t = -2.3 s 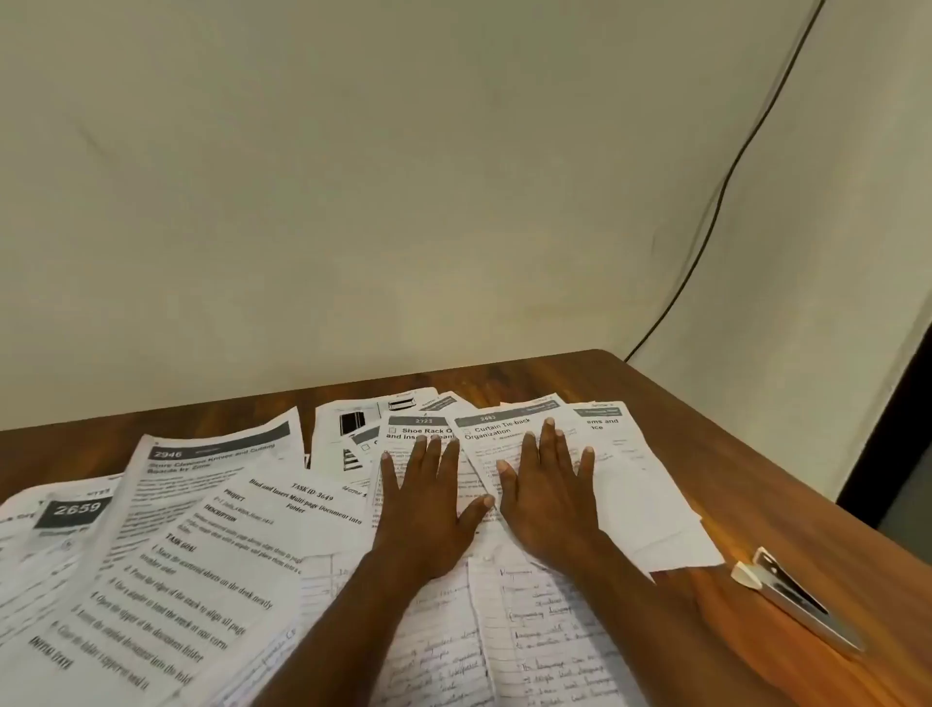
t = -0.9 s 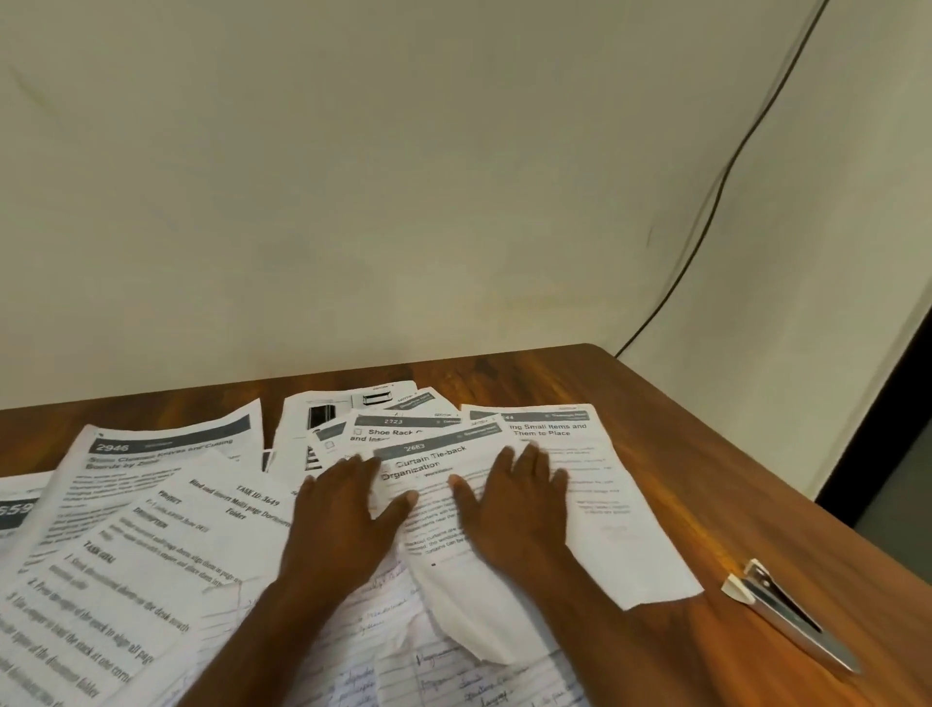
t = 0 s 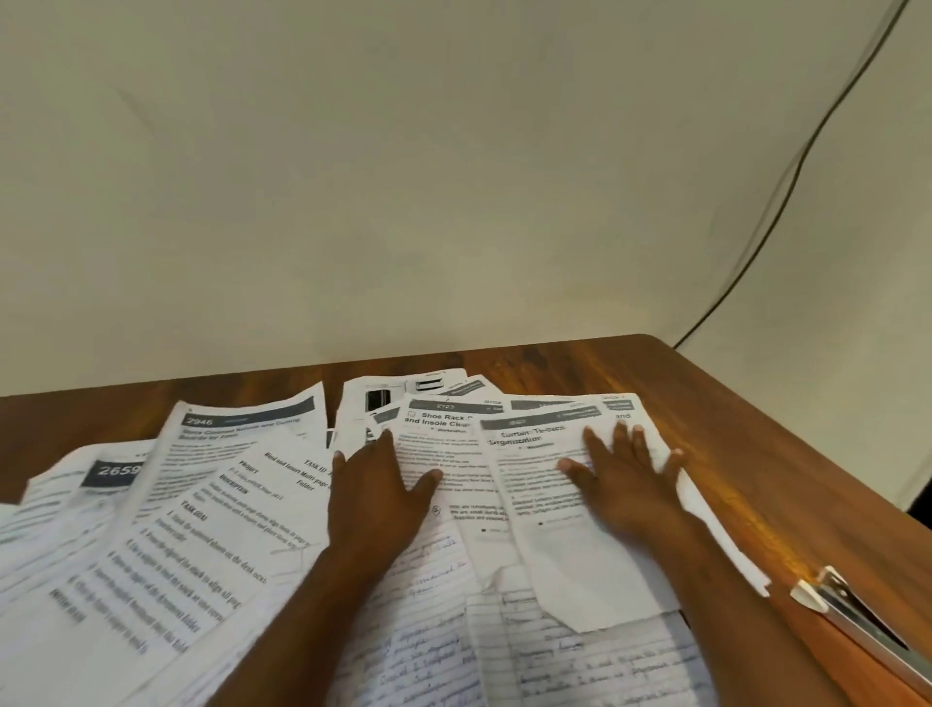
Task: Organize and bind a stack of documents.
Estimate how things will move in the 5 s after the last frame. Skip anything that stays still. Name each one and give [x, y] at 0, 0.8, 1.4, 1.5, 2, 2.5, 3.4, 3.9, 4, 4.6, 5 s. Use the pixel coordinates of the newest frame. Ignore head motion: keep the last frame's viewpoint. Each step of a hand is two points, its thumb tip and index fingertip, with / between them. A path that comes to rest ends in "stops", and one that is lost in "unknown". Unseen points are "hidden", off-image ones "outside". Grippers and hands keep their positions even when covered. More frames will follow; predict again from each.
WS 14 cover sheet: hidden hidden hidden hidden [522, 419] [522, 419] [522, 419] [522, 419] [522, 419] [617, 443] [627, 437]
Curtain Tie-back sheet: [582, 510] [638, 499] [638, 499] [638, 499] [642, 504] [652, 489] [545, 538] [525, 553] [522, 553] [525, 545] [530, 536]
Charging Small Items sheet: [692, 503] [692, 503] [692, 503] [692, 503] [692, 503] [692, 503] [692, 503] [638, 504] [641, 504] [580, 439] [580, 439]
Shoe Rack Organization sheet: [459, 474] [472, 494] [473, 494] [461, 494] [394, 440] stops
Organize Napkins sheet: [459, 391] [396, 428] [415, 414] [418, 408] [427, 406] stops
handwritten lined sheet: [400, 612] [385, 626] [390, 587] [386, 586] [366, 637] [355, 636] [385, 629] stops
left hand: [443, 457]/[391, 421] [415, 471]/[396, 433] [423, 460]/[388, 435] [437, 464]/[394, 439] [394, 463]/[336, 436] [393, 480]/[355, 439] [455, 475]/[451, 451] [464, 490]/[445, 447] [461, 488]/[440, 448] [451, 498]/[430, 451] [448, 498]/[429, 451]
right hand: [565, 454]/[587, 423] [477, 487]/[473, 458] [469, 486]/[488, 487] [466, 490]/[466, 479] [531, 584]/[521, 440] [564, 537]/[573, 435] [494, 455]/[524, 436] [492, 473]/[531, 464] [493, 467]/[533, 464] [599, 460]/[652, 441] [674, 425]/[672, 422]

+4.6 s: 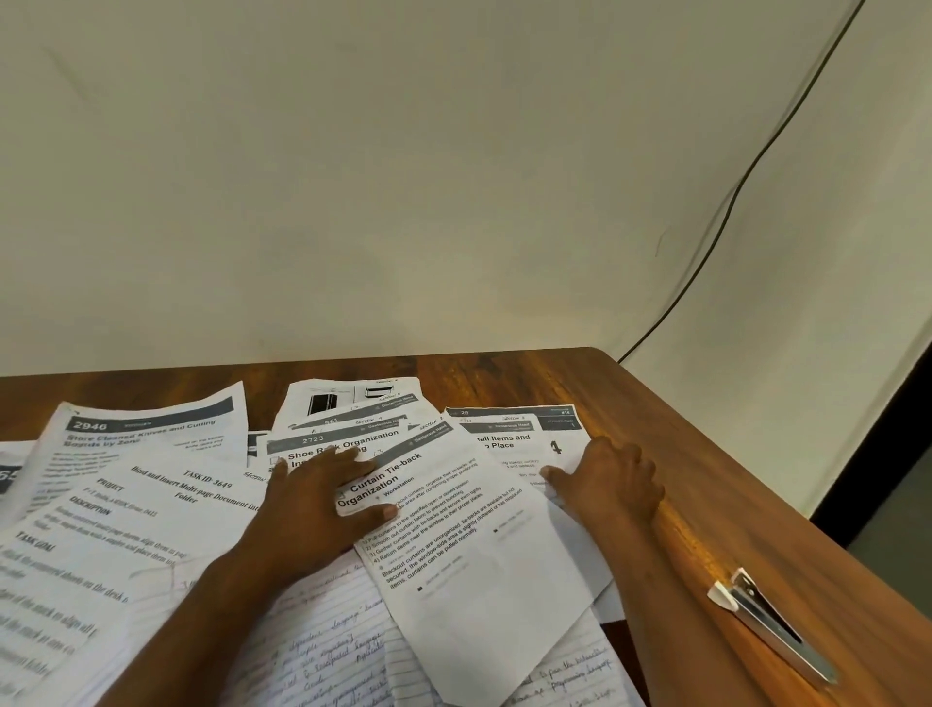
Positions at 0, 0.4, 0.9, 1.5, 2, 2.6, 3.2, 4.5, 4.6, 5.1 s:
WS 14 cover sheet: [561, 452] [570, 446] [625, 399] [647, 327] [484, 501] [440, 549] [436, 559] [413, 629] [414, 628] [421, 608]
Curtain Tie-back sheet: [466, 551] [471, 542] [474, 541] [473, 542] [379, 549] hidden hidden [415, 446] stops
left hand: [395, 504]/[377, 456] [392, 504]/[375, 456] [391, 505]/[375, 457] [395, 503]/[375, 455] [380, 469]/[382, 462] [335, 446]/[338, 439] [340, 450]/[345, 444] [389, 506]/[386, 473] [391, 505]/[386, 475] [393, 490]/[396, 460]
right hand: [543, 468]/[593, 451] [613, 436]/[612, 432] [708, 382]/[701, 382] [742, 333]/[735, 332] [535, 420]/[533, 424] [475, 438]/[473, 437] [478, 427]/[469, 429] [426, 489]/[421, 477] [426, 486]/[424, 476] [441, 474]/[438, 464]

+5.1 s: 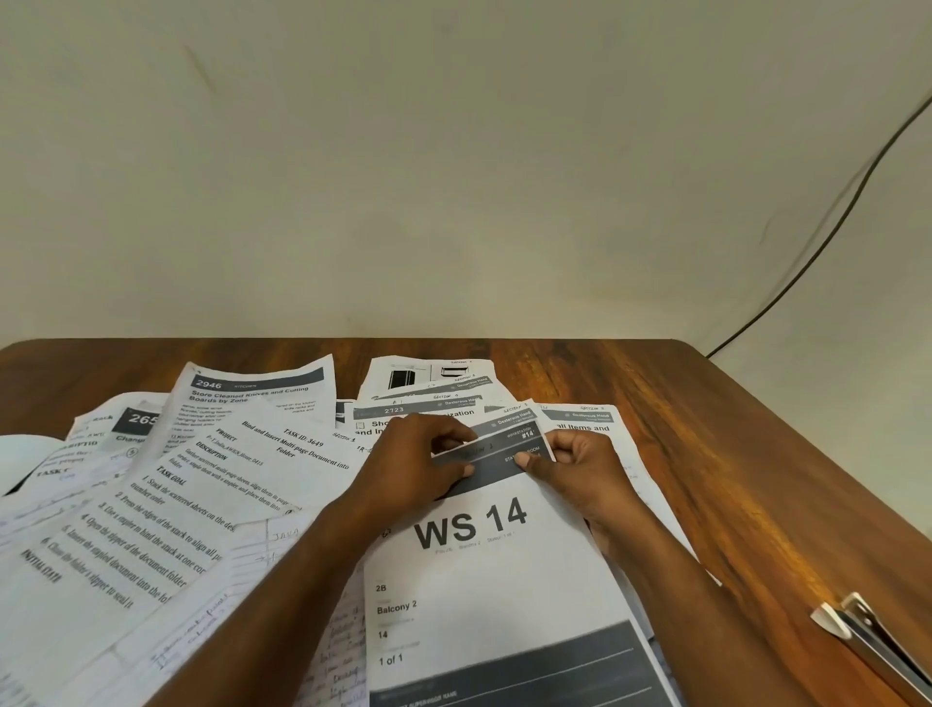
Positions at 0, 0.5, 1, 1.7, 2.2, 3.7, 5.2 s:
WS 14 cover sheet: [495, 583] [510, 572] [507, 573] [506, 560] [505, 558] [537, 505] [467, 543]
Curtain Tie-back sheet: [510, 420] [510, 420] [502, 413] [573, 428] [570, 431] hidden hidden
left hand: [471, 467]/[475, 438] [454, 459]/[456, 444] [454, 454]/[454, 448] [453, 442]/[453, 439] [451, 438]/[451, 432] [456, 409]/[392, 362] [434, 443]/[432, 429]
right hand: [519, 456]/[516, 445] [572, 431]/[569, 441] [557, 448]/[560, 437] [610, 413]/[603, 416] [601, 418]/[591, 420] [572, 403]/[578, 395] [539, 453]/[524, 443]

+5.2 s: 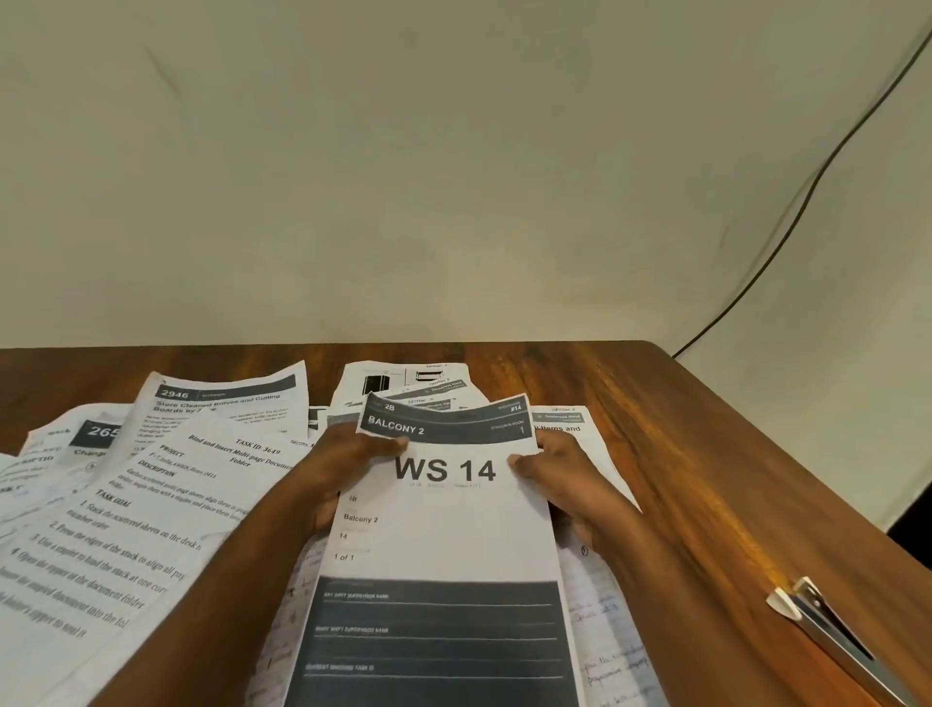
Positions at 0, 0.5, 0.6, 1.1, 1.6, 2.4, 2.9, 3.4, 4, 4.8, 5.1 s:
WS 14 cover sheet: [441, 547] [436, 571] [438, 573] [440, 576] [436, 574] [438, 570] [437, 569] [436, 568] [438, 567] [462, 548] [472, 541]
Charging Small Items sheet: [582, 445] [582, 445] [559, 496] [556, 487] [578, 445] [617, 378] [558, 477] [564, 502] [570, 539] [556, 501] hidden
left hand: [407, 448]/[405, 435] [403, 449]/[391, 432] [404, 452]/[398, 434] [401, 463]/[401, 441] [400, 459]/[400, 437] [399, 455]/[397, 431] [398, 452]/[396, 431] [398, 452]/[397, 429] [398, 453]/[396, 431] [398, 437]/[395, 420] [406, 435]/[392, 412]
right hand: [510, 455]/[496, 446] [541, 438]/[557, 444] [557, 455]/[592, 447] [579, 450]/[593, 450] [635, 404]/[628, 408] [681, 380]/[682, 376] [578, 445]/[593, 442] [569, 456]/[580, 451] [535, 462]/[545, 451] [527, 418]/[512, 436] [507, 440]/[505, 431]

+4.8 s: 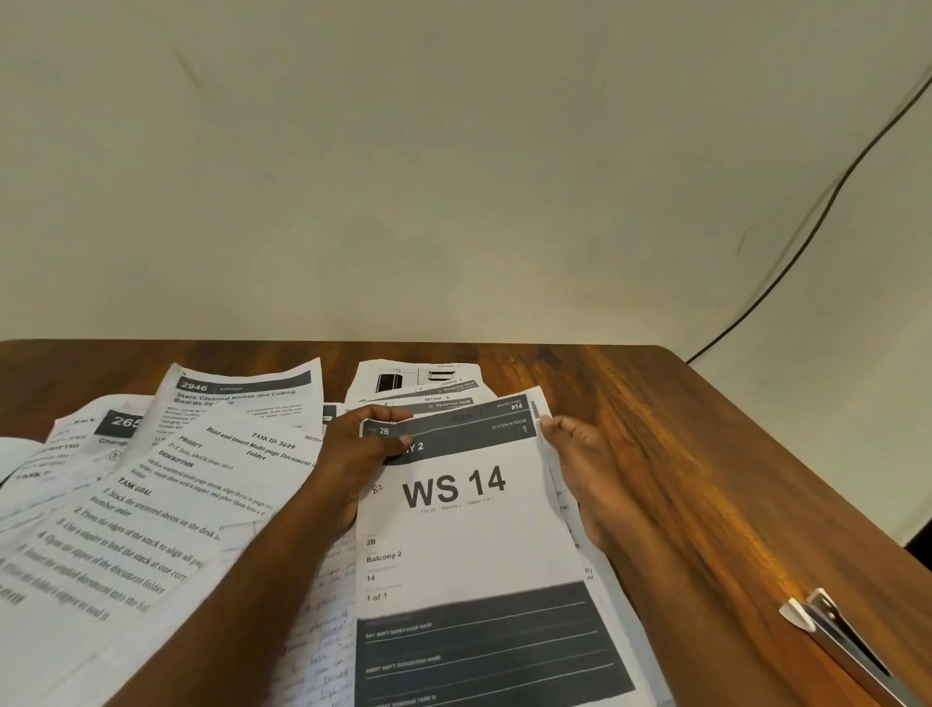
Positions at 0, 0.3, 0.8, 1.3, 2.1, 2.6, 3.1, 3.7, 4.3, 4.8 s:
WS 14 cover sheet: [473, 547] [484, 540] [484, 522] [488, 514] [488, 503] [437, 549] [410, 570] stops
Shoe Rack Organization sheet: [444, 402] [444, 402] [444, 402] [444, 402] [444, 402] [444, 402] [444, 402] [444, 402] [491, 456] [528, 449]
left hand: [411, 435]/[409, 418] [420, 433]/[407, 410] [436, 428]/[420, 411] [435, 429]/[422, 408] [443, 441]/[443, 425] [406, 479]/[406, 464] [356, 489]/[363, 475] [352, 494]/[358, 477] stops
right hand: [541, 419]/[525, 436] [520, 441]/[518, 431] [541, 423]/[533, 416] [531, 444]/[528, 434] [532, 449]/[528, 442] [483, 489]/[475, 458] [449, 510]/[442, 475] [493, 468]/[502, 451] [556, 456]/[553, 443] [609, 442]/[600, 436]

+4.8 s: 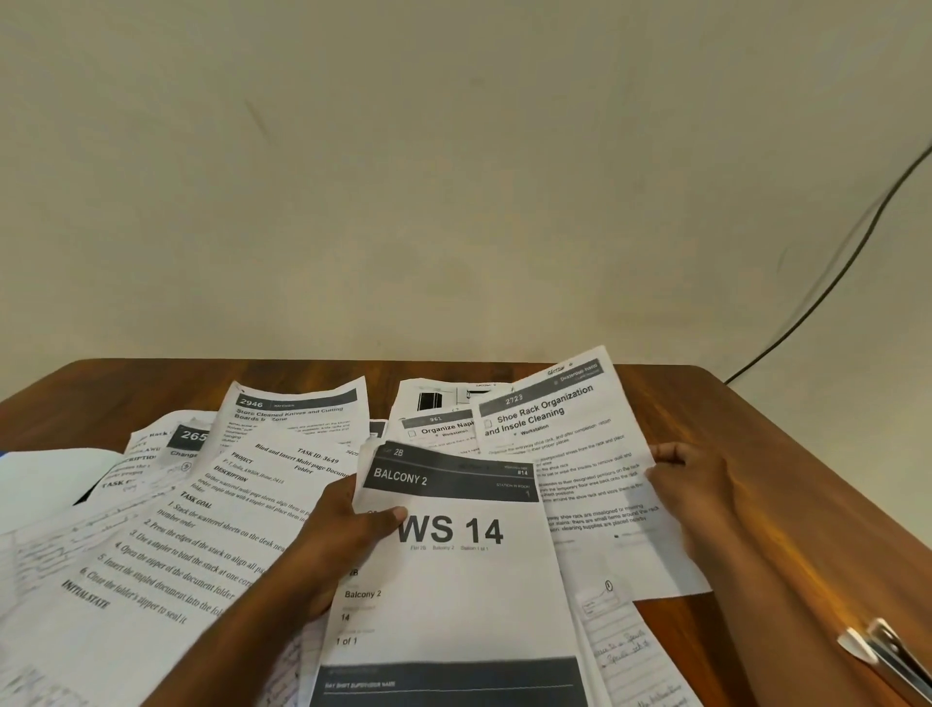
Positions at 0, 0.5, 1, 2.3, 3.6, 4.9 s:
WS 14 cover sheet: [451, 583] [449, 578] [449, 584] [449, 580] [455, 580] [443, 563]
Shoe Rack Organization sheet: [582, 469] [613, 431] [631, 560] [601, 542] hidden hidden
Organize Napkins sheet: [444, 429] [444, 429] [444, 429] [444, 429] [444, 429] [517, 467]
left hand: [403, 510]/[405, 494] [400, 509]/[398, 490] [399, 507]/[397, 489] [401, 507]/[401, 488] [405, 506]/[387, 472] [375, 482]/[380, 478]
right hand: [652, 463]/[642, 458] [690, 450]/[685, 430] [668, 522]/[653, 517] [604, 443]/[598, 434] [536, 429]/[501, 444] [546, 505]/[541, 483]

